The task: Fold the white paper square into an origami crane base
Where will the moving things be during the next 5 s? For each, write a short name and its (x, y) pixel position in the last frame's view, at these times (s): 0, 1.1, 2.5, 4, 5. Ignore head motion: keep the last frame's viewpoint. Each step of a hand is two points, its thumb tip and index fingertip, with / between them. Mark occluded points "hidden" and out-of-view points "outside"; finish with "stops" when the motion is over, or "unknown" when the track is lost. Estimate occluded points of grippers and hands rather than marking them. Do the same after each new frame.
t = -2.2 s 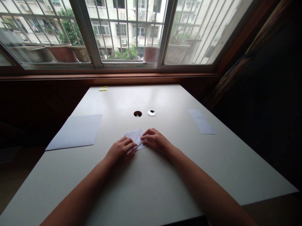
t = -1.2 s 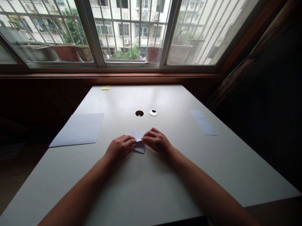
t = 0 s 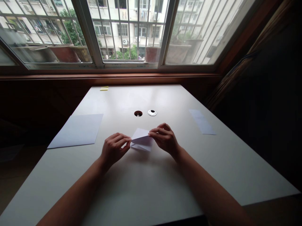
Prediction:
left hand: (129, 142)/(132, 142) (129, 141)/(132, 138) (133, 152)/(136, 150) (138, 159)/(141, 155) (138, 160)/(143, 153)
right hand: (152, 136)/(148, 136) (151, 137)/(147, 136) (146, 142)/(143, 139) (151, 135)/(146, 133) (150, 135)/(145, 135)

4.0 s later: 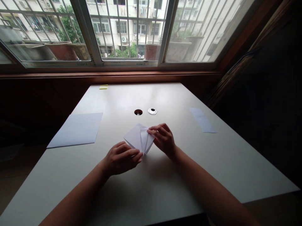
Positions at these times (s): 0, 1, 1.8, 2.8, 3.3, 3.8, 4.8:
left hand: (139, 158)/(143, 155) (139, 160)/(144, 152) (137, 150)/(143, 146) (139, 153)/(142, 154) (134, 145)/(138, 143) (132, 141)/(137, 138) (134, 143)/(137, 142)
right hand: (152, 134)/(147, 132) (151, 134)/(146, 134) (146, 138)/(142, 137) (148, 135)/(144, 133) (150, 133)/(146, 131) (144, 142)/(142, 136) (144, 141)/(141, 140)

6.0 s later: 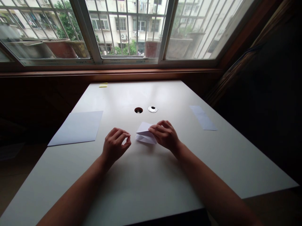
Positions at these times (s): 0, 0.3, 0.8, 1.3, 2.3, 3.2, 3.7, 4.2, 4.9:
folded white origami paper: (146, 133) (141, 135) (140, 138) (139, 137) (139, 137) (143, 136) (145, 133) (142, 133) (140, 133)
left hand: (128, 138)/(130, 138) (133, 140)/(136, 136) (134, 141)/(138, 139) (129, 139)/(133, 138) (134, 141)/(137, 139) (132, 139)/(134, 140) (129, 138)/(131, 140) (129, 137)/(133, 130) (137, 145)/(140, 145)
right hand: (152, 132)/(148, 131) (147, 136)/(144, 135) (146, 139)/(142, 137) (154, 133)/(150, 132) (145, 140)/(143, 139) (154, 132)/(150, 133) (157, 127)/(154, 128) (155, 129)/(152, 129) (147, 140)/(144, 136)

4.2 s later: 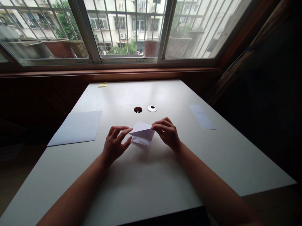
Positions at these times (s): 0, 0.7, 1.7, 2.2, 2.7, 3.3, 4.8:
folded white origami paper: (142, 133) (139, 133) (138, 136) (140, 138) (142, 141) (138, 135) (137, 138)
left hand: (129, 137)/(132, 130) (136, 145)/(139, 144) (137, 150)/(146, 148) (130, 141)/(138, 138) (137, 148)/(143, 147) (135, 143)/(139, 140) (133, 137)/(135, 137)
right hand: (154, 129)/(151, 129) (147, 139)/(143, 136) (146, 138)/(141, 135) (147, 137)/(143, 136) (146, 141)/(142, 140) (145, 142)/(142, 141) (142, 138)/(142, 136)

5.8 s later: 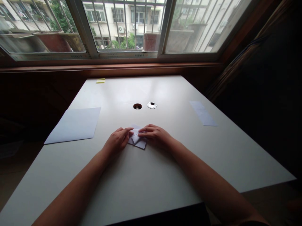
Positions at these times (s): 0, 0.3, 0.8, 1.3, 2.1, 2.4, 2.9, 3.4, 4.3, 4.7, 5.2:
folded white origami paper: (137, 137) (137, 138) (139, 139) (139, 140) (142, 139) (140, 138) (139, 138) (137, 139) (138, 139) (143, 138) (143, 138)
left hand: (129, 135)/(135, 130) (131, 138)/(135, 137) (133, 142)/(137, 141) (133, 145)/(139, 141) (138, 146)/(143, 141) (136, 144)/(142, 138) (135, 142)/(138, 135) (137, 145)/(138, 131) (133, 139)/(133, 134) (135, 143)/(140, 137) (137, 147)/(143, 136)
right hand: (145, 136)/(138, 136) (143, 139)/(138, 137) (144, 140)/(139, 139) (143, 139)/(139, 138) (143, 134)/(145, 132) (142, 136)/(139, 131) (142, 138)/(137, 133) (142, 138)/(137, 134) (143, 141)/(138, 134) (147, 135)/(142, 130) (146, 134)/(142, 131)

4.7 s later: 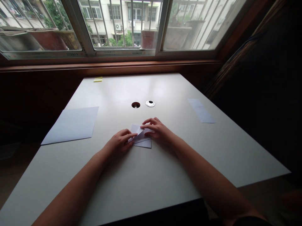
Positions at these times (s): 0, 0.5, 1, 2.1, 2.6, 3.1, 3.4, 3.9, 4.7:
left hand: (133, 141)/(138, 135) (135, 146)/(142, 134) (136, 147)/(141, 136) (137, 147)/(143, 137) (138, 147)/(143, 137) (138, 146)/(143, 139) (137, 145)/(143, 141) (137, 147)/(147, 144) (139, 151)/(147, 148)
right hand: (146, 134)/(140, 128) (145, 133)/(141, 130) (145, 133)/(141, 130) (146, 133)/(142, 130) (145, 133)/(143, 131) (145, 133)/(144, 133) stops

